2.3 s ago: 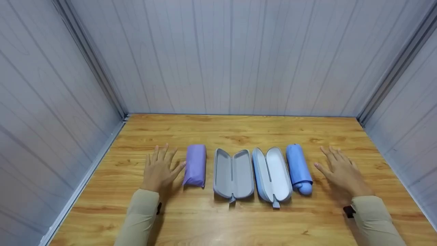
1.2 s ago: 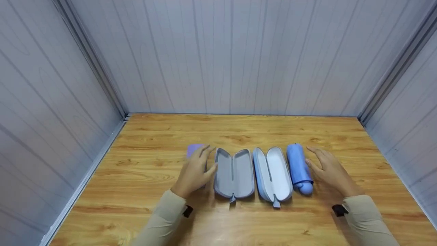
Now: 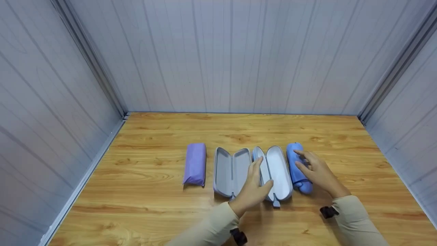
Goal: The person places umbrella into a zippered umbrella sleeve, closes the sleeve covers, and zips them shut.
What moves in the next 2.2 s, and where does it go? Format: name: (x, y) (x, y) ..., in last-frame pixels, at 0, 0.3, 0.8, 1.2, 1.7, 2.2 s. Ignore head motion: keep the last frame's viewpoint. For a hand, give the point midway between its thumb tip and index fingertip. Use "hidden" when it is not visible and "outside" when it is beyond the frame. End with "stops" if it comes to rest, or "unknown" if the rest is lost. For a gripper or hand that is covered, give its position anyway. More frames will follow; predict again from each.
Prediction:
gray zippered umbrella case: (233, 173) (232, 172) (227, 168) stops
right hand: (293, 155) (291, 156) (284, 161) (283, 164) stops

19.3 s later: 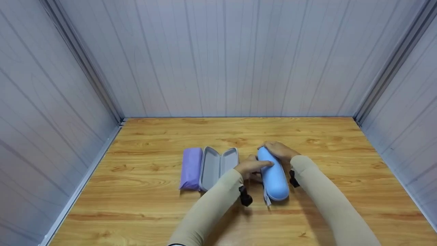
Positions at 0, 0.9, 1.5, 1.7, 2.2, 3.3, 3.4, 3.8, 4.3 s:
right hand: (259, 143) (264, 143) (265, 145) (266, 146) (269, 145) (271, 149) stops

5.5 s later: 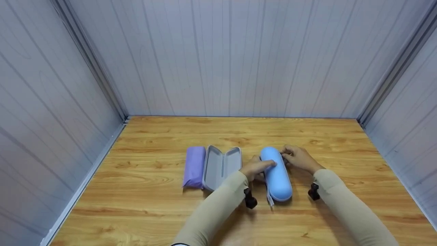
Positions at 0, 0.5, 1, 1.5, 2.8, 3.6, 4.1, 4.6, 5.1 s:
right hand: (279, 155) (281, 158) (280, 158) (279, 157) (283, 163) (283, 164) (285, 167) (286, 169) (287, 174)

